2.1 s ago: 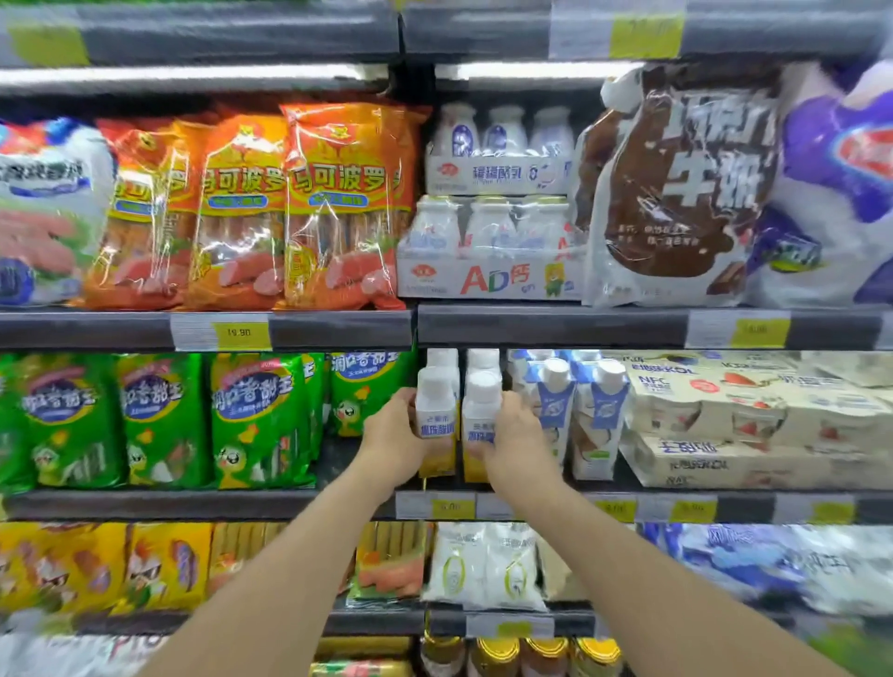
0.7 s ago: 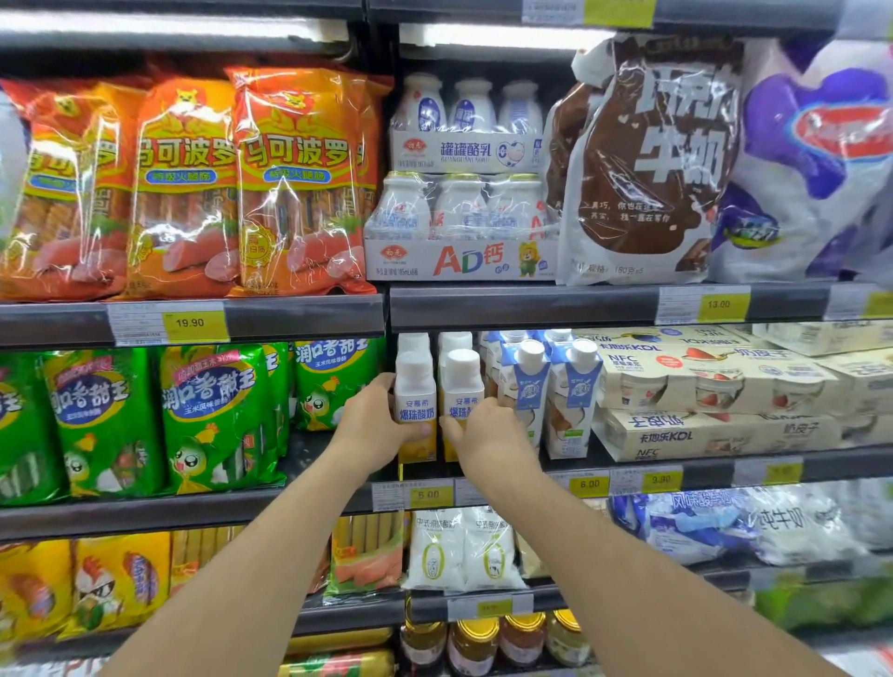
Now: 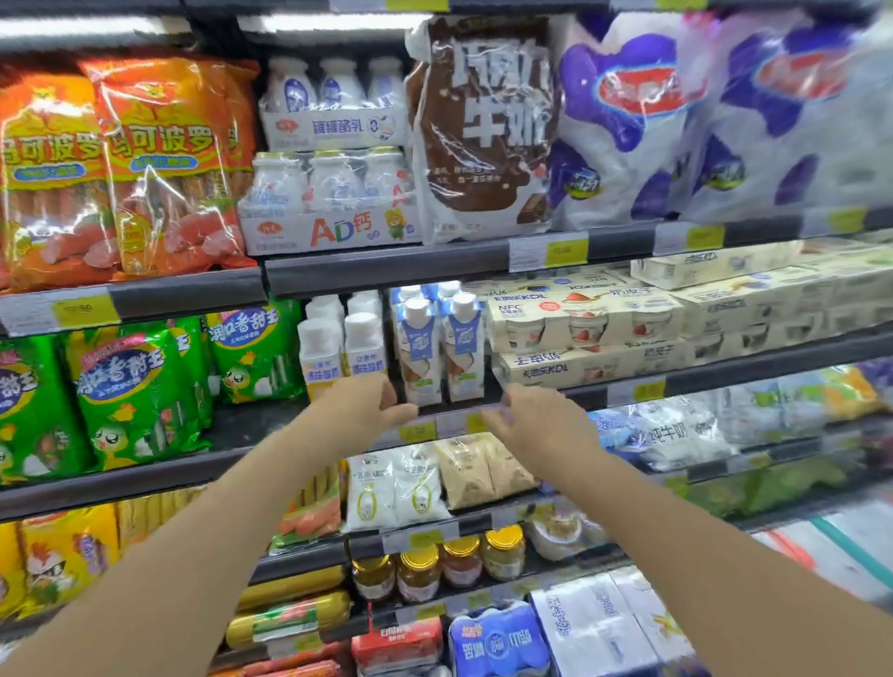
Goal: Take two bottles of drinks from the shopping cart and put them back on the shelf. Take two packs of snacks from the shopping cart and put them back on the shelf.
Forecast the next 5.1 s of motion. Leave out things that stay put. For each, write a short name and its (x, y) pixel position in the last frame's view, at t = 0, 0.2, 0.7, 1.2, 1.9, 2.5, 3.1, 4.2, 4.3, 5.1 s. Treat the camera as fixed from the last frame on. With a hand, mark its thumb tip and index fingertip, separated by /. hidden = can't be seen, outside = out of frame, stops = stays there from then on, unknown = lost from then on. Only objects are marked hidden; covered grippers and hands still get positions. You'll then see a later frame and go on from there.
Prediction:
left hand: (417, 409)/(389, 409) (569, 460)/(543, 403) outside outside outside outside outside outside outside outside
right hand: (483, 408)/(510, 410) (639, 466)/(663, 445) outside outside outside outside outside outside outside outside

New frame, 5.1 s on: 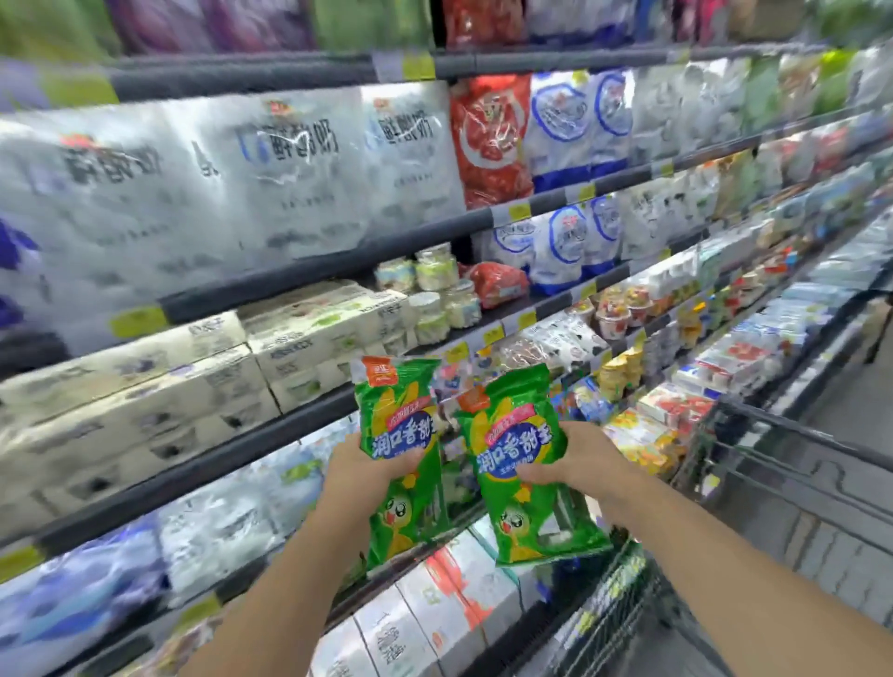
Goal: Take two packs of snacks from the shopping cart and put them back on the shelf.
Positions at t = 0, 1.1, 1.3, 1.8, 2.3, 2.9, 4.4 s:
green corn sausage snack pack: (400, 459) outside outside outside outside outside hidden
green corn sausage snack pack: (527, 465) outside outside outside outside outside outside
left hand: (429, 455)/(411, 445) outside outside outside outside outside outside
right hand: (507, 471)/(527, 443) outside outside outside outside outside outside

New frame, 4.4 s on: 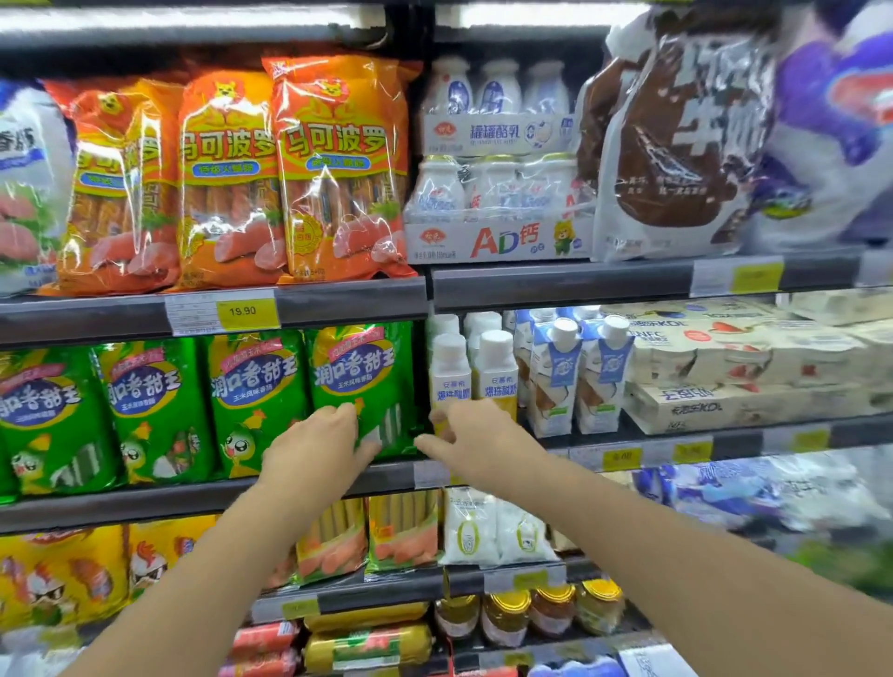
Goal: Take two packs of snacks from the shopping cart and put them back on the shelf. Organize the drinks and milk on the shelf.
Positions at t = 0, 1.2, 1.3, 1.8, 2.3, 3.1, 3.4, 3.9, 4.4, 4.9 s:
left hand: (382, 429)/(349, 435) (472, 418)/(439, 377) (476, 417)/(441, 375) (474, 416)/(438, 386) (478, 426)/(437, 394) (511, 392)/(478, 380) (588, 376)/(541, 313) (569, 374)/(542, 320) (579, 388)/(537, 342) (581, 391)/(531, 353)
right hand: (415, 433)/(431, 410) (490, 422)/(516, 430) (482, 413)/(513, 424) (476, 417)/(506, 428) (480, 426)/(505, 434) (588, 413)/(607, 414) (595, 406)/(627, 410) (588, 408)/(615, 417) (588, 423)/(617, 426) (589, 422)/(620, 426)

